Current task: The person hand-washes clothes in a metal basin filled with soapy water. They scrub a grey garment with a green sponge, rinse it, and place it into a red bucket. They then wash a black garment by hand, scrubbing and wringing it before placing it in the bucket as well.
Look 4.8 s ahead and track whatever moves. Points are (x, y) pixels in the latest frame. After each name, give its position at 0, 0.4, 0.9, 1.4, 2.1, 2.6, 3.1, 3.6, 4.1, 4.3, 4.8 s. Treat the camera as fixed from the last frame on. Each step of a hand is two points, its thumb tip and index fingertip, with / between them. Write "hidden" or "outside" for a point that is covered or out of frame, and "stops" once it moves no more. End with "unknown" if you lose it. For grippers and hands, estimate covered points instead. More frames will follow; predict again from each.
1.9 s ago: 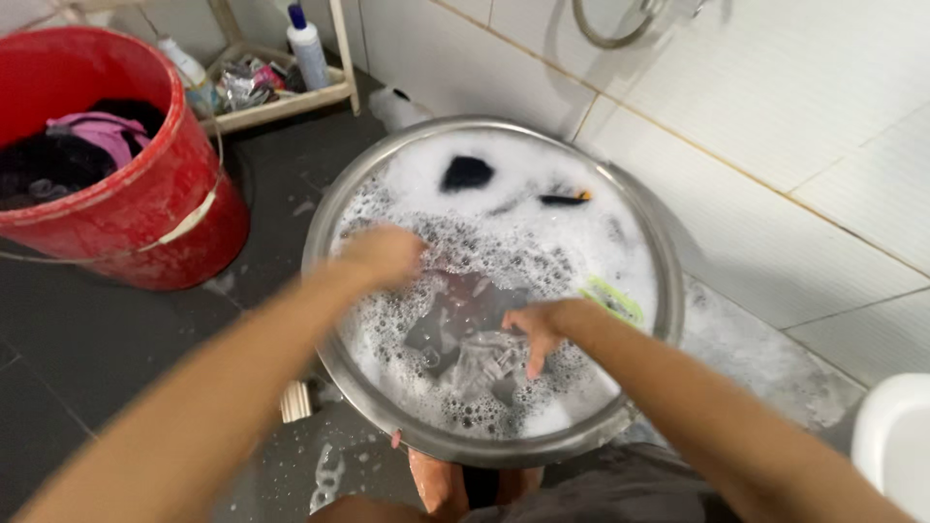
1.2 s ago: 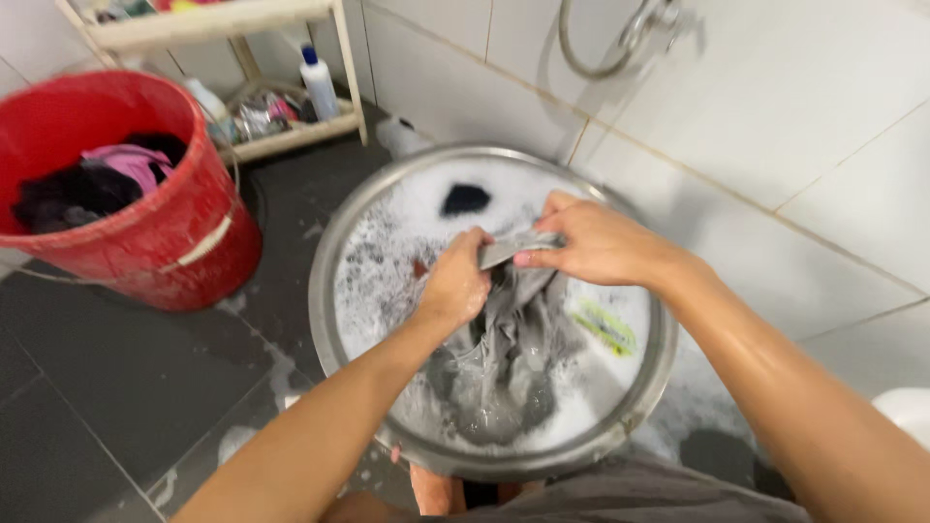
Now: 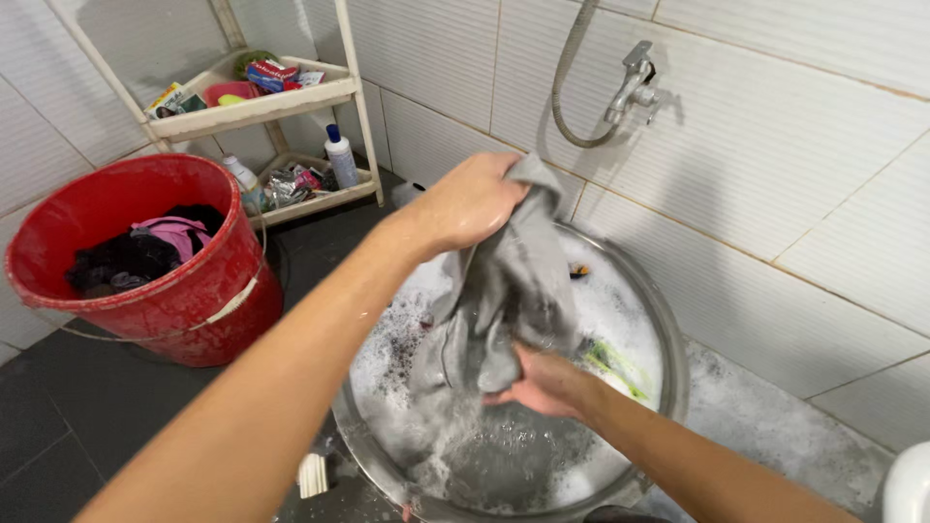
grey garment: (509, 291) (533, 264) (519, 317) (529, 331) (541, 310) (544, 352) (509, 284) (509, 310) (517, 321) (490, 311) (485, 337)
left hand: (516, 191)/(526, 186) (542, 275)/(549, 191) (487, 295)/(460, 229) (497, 271)/(523, 285) (480, 317)/(494, 315) (474, 342)/(473, 344) (363, 249)/(369, 227) (428, 347)/(438, 328) (417, 330)/(428, 303) (373, 279)/(392, 268) (373, 312)/(386, 299)
right hand: (501, 346)/(485, 344) (509, 311)/(515, 297) (546, 257)/(535, 266) (619, 347)/(596, 293) (617, 252)/(585, 223) (671, 330)/(639, 326) (639, 274)/(634, 243) (578, 231)/(559, 245) (605, 236)/(563, 194) (655, 244)/(632, 227) (586, 249)/(579, 226)

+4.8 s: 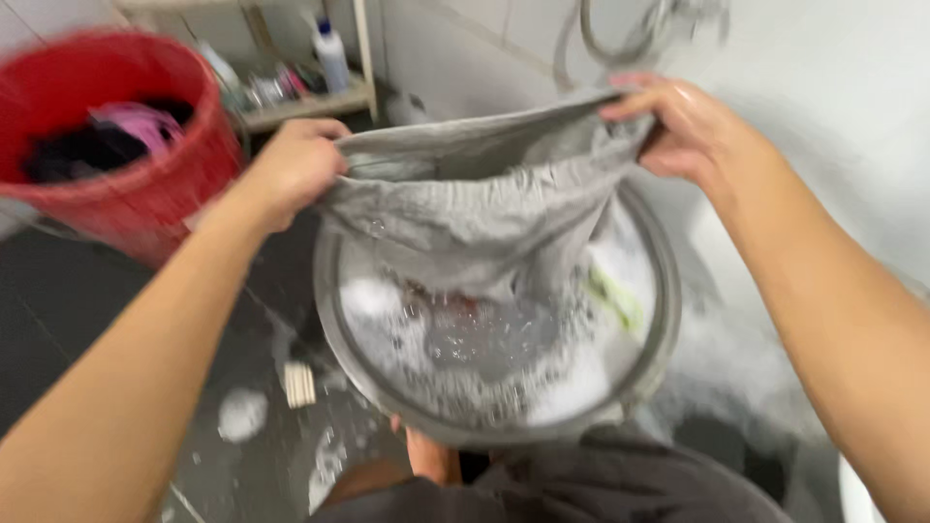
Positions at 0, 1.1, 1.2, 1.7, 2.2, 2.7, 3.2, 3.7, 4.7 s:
grey garment: (480, 211) (409, 252) (409, 254) (404, 245) (413, 238) (388, 285) (393, 277) (392, 265) (382, 270)
green scrub brush: (615, 298) (546, 258) (501, 235) (283, 260) (306, 254) (349, 238) (414, 224) (425, 207) (375, 220)
left hand: (350, 167)/(367, 153) (389, 296)/(382, 286) (385, 253)/(378, 242) (289, 259)/(299, 256) (317, 245)/(306, 267) (321, 270)/(315, 288) (314, 260)/(311, 282) (308, 254)/(307, 275) (301, 256)/(304, 275)
right hand: (614, 111)/(610, 81) (537, 256)/(563, 232) (502, 226)/(523, 203) (334, 260)/(355, 256) (335, 275)/(359, 238) (380, 259)/(406, 245) (438, 237)/(468, 221) (448, 218)/(471, 195) (403, 237)/(424, 216)

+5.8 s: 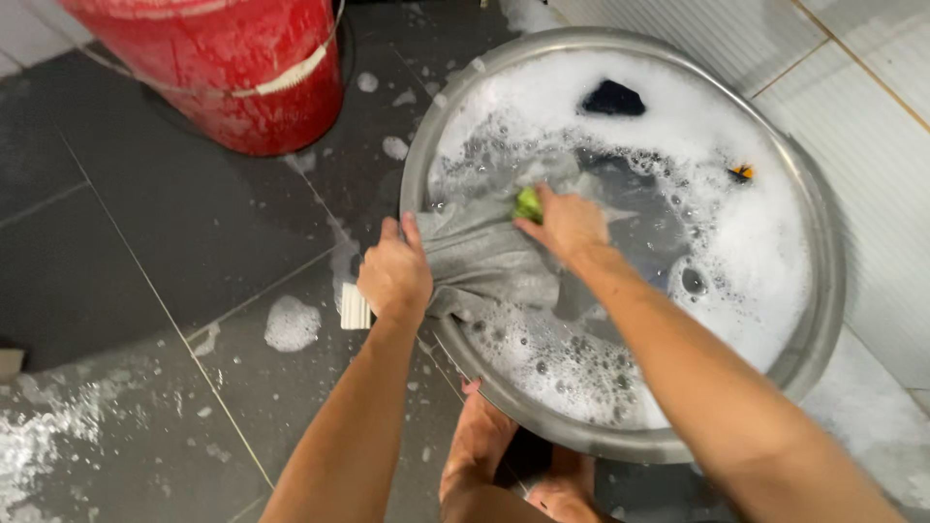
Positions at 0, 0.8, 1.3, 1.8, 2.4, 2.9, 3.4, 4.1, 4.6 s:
grey garment: (490, 254) (485, 264) (484, 253) (481, 253) (518, 209) (477, 255) (465, 258) (491, 223) (491, 227)
green scrub brush: (530, 205) (499, 173) (491, 169) (491, 178) (435, 193) (449, 176) (474, 205) (489, 242) (478, 245)
right hand: (514, 220)/(540, 195) (486, 189)/(512, 171) (480, 195)/(505, 161) (476, 200)/(498, 175) (427, 203)/(456, 163) (431, 189)/(456, 162) (451, 225)/(472, 190) (471, 254)/(485, 238) (467, 257)/(480, 233)

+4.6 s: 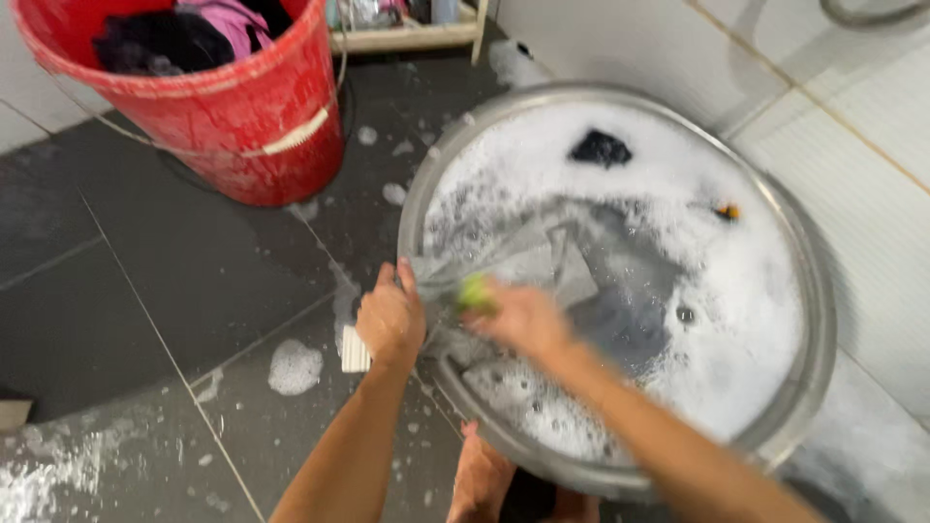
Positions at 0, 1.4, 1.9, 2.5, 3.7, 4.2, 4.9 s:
grey garment: (487, 276) (489, 227) (453, 295) (453, 283) (479, 243) (460, 354) (475, 327)
green scrub brush: (475, 295) (652, 241) (460, 266) (487, 231) (669, 271) (474, 289) (543, 246)
left hand: (401, 259)/(396, 277) (383, 211)/(390, 184) (397, 270)/(382, 281) (377, 271)/(403, 290) (382, 241)/(346, 151) (421, 271)/(406, 279) (425, 239)/(417, 253)
right hand: (465, 307)/(476, 283) (623, 205)/(630, 221) (451, 275)/(466, 291) (466, 248)/(486, 258) (632, 269)/(624, 254) (446, 283)/(461, 309) (511, 248)/(523, 247)

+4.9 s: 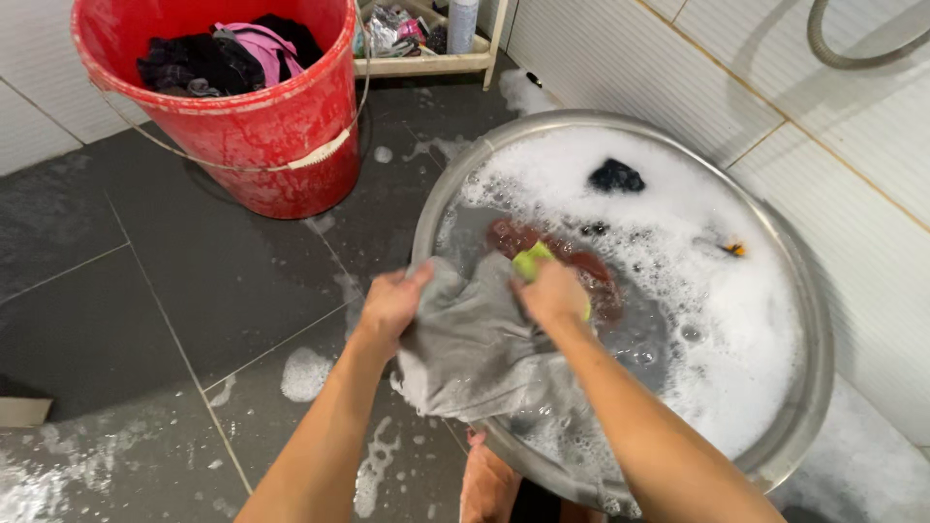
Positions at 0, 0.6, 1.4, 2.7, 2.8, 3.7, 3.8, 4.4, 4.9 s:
grey garment: (472, 346) (458, 304) (456, 318) (459, 307) (461, 311) (455, 328) (469, 276) (468, 339) (445, 313)
green scrub brush: (541, 270) (574, 338) (491, 265) (491, 256) (502, 250) (469, 284) (433, 281) (409, 274) (456, 250)
left hand: (429, 259)/(420, 272) (384, 298)/(380, 283) (385, 270)/(384, 285) (390, 258)/(393, 267) (387, 256)/(386, 261) (406, 277)/(382, 273) (419, 298)/(405, 302) (409, 327)/(396, 318) (408, 326)/(397, 315)
right hand: (510, 271)/(521, 271) (545, 321)/(548, 320) (476, 260)/(474, 260) (474, 263)/(499, 267) (483, 255)/(504, 249) (454, 289)/(468, 296) (412, 289)/(436, 298) (394, 297)/(408, 279) (438, 241)/(461, 257)

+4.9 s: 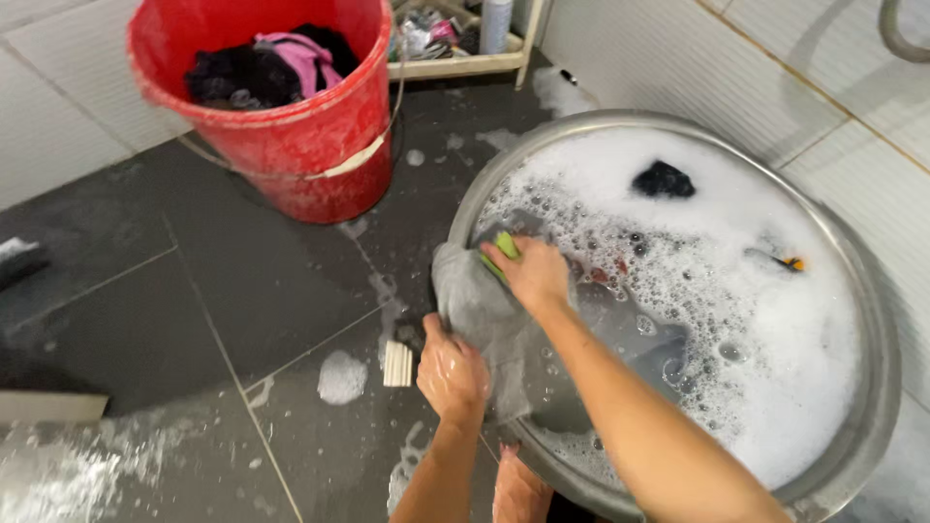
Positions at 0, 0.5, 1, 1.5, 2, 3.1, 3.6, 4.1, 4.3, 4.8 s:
grey garment: (491, 320) (516, 287) (511, 279) (485, 309) (494, 349) (484, 344) (487, 340) (487, 346) (470, 348) (495, 347)
green scrub brush: (501, 254) (460, 311) (447, 304) (467, 234) (484, 294) (534, 293) (521, 288) (509, 277) (507, 365) (607, 303)
left hand: (453, 333)/(442, 321) (469, 317)/(446, 292) (472, 320)/(460, 312) (446, 326)/(428, 291) (455, 277)/(432, 241) (469, 253)/(456, 218) (465, 244)/(457, 209) (465, 249)/(456, 213) (461, 249)/(450, 212) (473, 257)/(461, 217)
right hand: (483, 246)/(506, 261) (444, 323)/(469, 313) (436, 331)/(453, 328) (451, 248)/(484, 243) (459, 292)/(488, 304) (522, 251)/(540, 297) (511, 250)/(520, 278) (495, 243)/(507, 285) (489, 319)/(513, 351) (608, 265)/(613, 298)

